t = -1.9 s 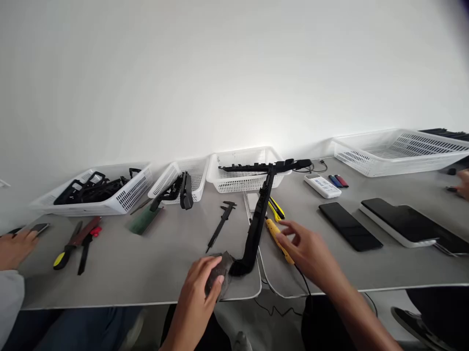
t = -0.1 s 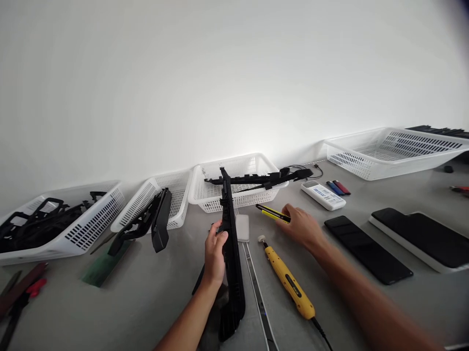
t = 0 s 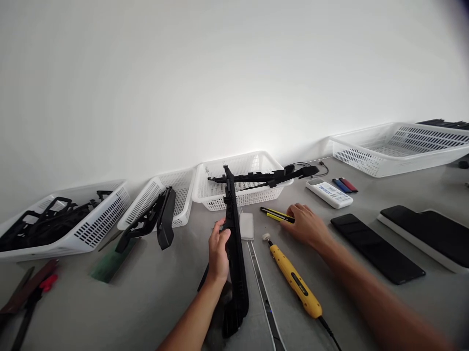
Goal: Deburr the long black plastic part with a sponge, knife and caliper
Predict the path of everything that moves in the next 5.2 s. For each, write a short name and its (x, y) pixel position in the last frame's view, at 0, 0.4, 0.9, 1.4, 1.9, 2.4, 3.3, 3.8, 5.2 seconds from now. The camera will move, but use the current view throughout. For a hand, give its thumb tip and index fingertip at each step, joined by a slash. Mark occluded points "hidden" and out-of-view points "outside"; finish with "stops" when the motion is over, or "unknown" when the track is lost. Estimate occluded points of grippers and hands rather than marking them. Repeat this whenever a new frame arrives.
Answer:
long black plastic part: (235, 250) (233, 250) (233, 250) (236, 252) (234, 249) (235, 252) (225, 231) (230, 225) (238, 235)
white sanding sponge: (246, 225) (245, 225) (246, 225) (244, 223) (245, 223) (242, 228) (237, 242) (243, 231) (245, 216)
right hand: (284, 220)/(288, 219) (250, 241)/(247, 223) (250, 237)/(252, 226) (247, 245)/(238, 215) (250, 240)/(240, 214) (246, 245)/(237, 216) (244, 268)/(227, 236) (245, 249)/(236, 224) (253, 213)/(249, 205)

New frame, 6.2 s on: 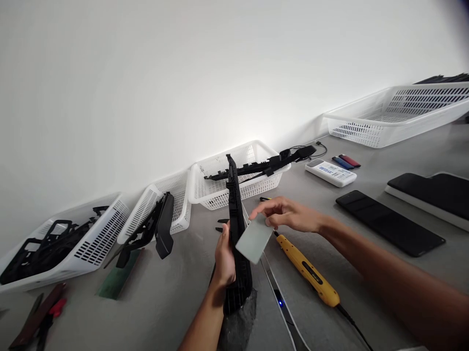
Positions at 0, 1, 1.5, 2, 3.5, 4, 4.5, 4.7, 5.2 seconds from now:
long black plastic part: (237, 231) (230, 231) (231, 205) (233, 205) (230, 199) (233, 197) stops
white sanding sponge: (254, 239) (252, 246) (274, 200) (260, 239) (249, 225) (250, 230) (255, 232) (253, 239) (259, 219)
left hand: (227, 221)/(239, 218) (219, 222)/(232, 218) (239, 225)/(245, 219) (242, 223)/(245, 236) (233, 221)/(250, 229) (227, 222)/(250, 226) (230, 221)/(248, 228) (230, 220)/(247, 227) (240, 222)/(248, 239)
right hand: (263, 227)/(248, 225) (264, 233)/(250, 232) (263, 196)/(259, 186) (258, 234)/(248, 224) (245, 219)/(248, 208) (247, 222)/(248, 212) (247, 226)/(243, 220) (245, 231)/(242, 224) (251, 208)/(249, 204)

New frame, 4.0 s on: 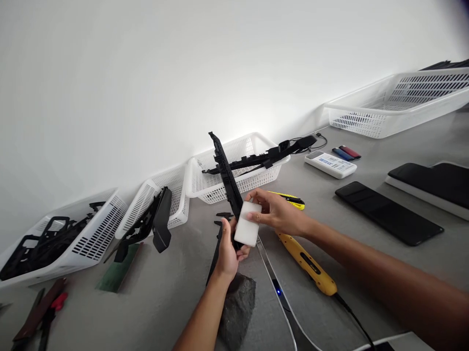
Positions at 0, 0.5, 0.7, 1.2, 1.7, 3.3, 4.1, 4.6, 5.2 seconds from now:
long black plastic part: (231, 190) (230, 189) (229, 189) (232, 189) (237, 186) (247, 185) (239, 186) (235, 185) (232, 186)
white sanding sponge: (248, 223) (252, 225) (251, 231) (257, 212) (259, 223) (262, 203) (260, 222) (256, 215) (252, 222)
left hand: (225, 215)/(248, 219) (228, 214)/(246, 221) (227, 214)/(245, 220) (238, 215)/(245, 231) (237, 216)/(247, 231) (249, 220)/(253, 234) (237, 216)/(250, 221) (232, 215)/(251, 217) (231, 215)/(249, 219)
right hand: (244, 215)/(246, 204) (245, 219)/(241, 213) (242, 224)/(240, 218) (249, 201)/(247, 197) (247, 213)/(245, 211) (256, 191)/(258, 190) (250, 205)/(252, 206) (246, 204)/(250, 202) (245, 210)/(248, 207)

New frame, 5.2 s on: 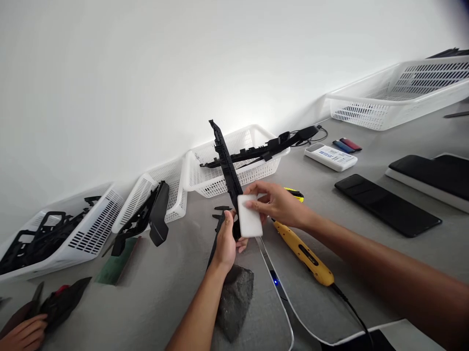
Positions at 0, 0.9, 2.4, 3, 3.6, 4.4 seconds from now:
long black plastic part: (230, 179) (229, 178) (231, 177) (234, 180) (233, 192) (241, 191)
white sanding sponge: (250, 215) (240, 215) (250, 202) (253, 196) (258, 186) (258, 202)
left hand: (229, 209)/(247, 212) (213, 206)/(235, 222) (234, 210)/(235, 225) (236, 217)/(248, 212) (242, 213)/(248, 214) (252, 217)/(258, 222)
right hand: (243, 204)/(246, 200) (245, 236)/(249, 230) (257, 212)/(237, 199) (258, 203)/(239, 190) (259, 192)/(249, 192) (247, 198)/(259, 200)

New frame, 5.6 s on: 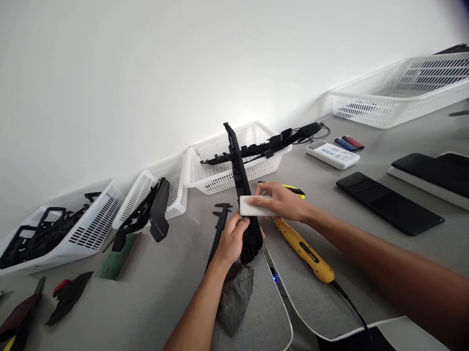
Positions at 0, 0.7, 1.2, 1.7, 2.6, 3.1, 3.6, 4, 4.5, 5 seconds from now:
long black plastic part: (242, 189) (237, 188) (237, 186) (240, 189) (238, 200) (245, 207) (245, 215) (242, 219) (244, 229) (252, 234)
white sanding sponge: (257, 206) (248, 210) (253, 198) (254, 204) (253, 205) (255, 189) (252, 197) (253, 198) (254, 200) (249, 206)
left hand: (252, 215)/(258, 214) (246, 213)/(247, 210) (248, 212)/(253, 209) (250, 213)/(255, 210) (240, 209)/(245, 214) (248, 212)/(256, 214) (251, 216)/(252, 218) (248, 218)/(251, 214) (245, 214)/(250, 223) (250, 217)/(255, 211)
right hand: (245, 199)/(261, 201) (253, 219)/(244, 211) (252, 210)/(251, 199) (254, 212)/(249, 200) (248, 197)/(253, 196) (252, 184)/(259, 187) (249, 191)/(256, 195) (250, 191)/(258, 195) (251, 192)/(260, 198) (247, 195)/(256, 200)

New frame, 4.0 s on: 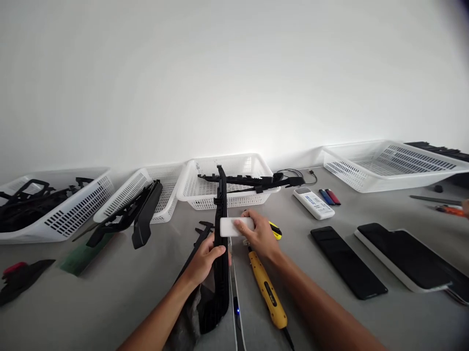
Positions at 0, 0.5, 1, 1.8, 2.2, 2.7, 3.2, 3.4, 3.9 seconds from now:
long black plastic part: (221, 244) (220, 255) (226, 261) stops
left hand: (227, 244)/(231, 241) (225, 241)/(228, 250) (229, 244)/(235, 239) (230, 249)/(235, 235) (230, 244)/(222, 260) (230, 241)/(215, 256) stops

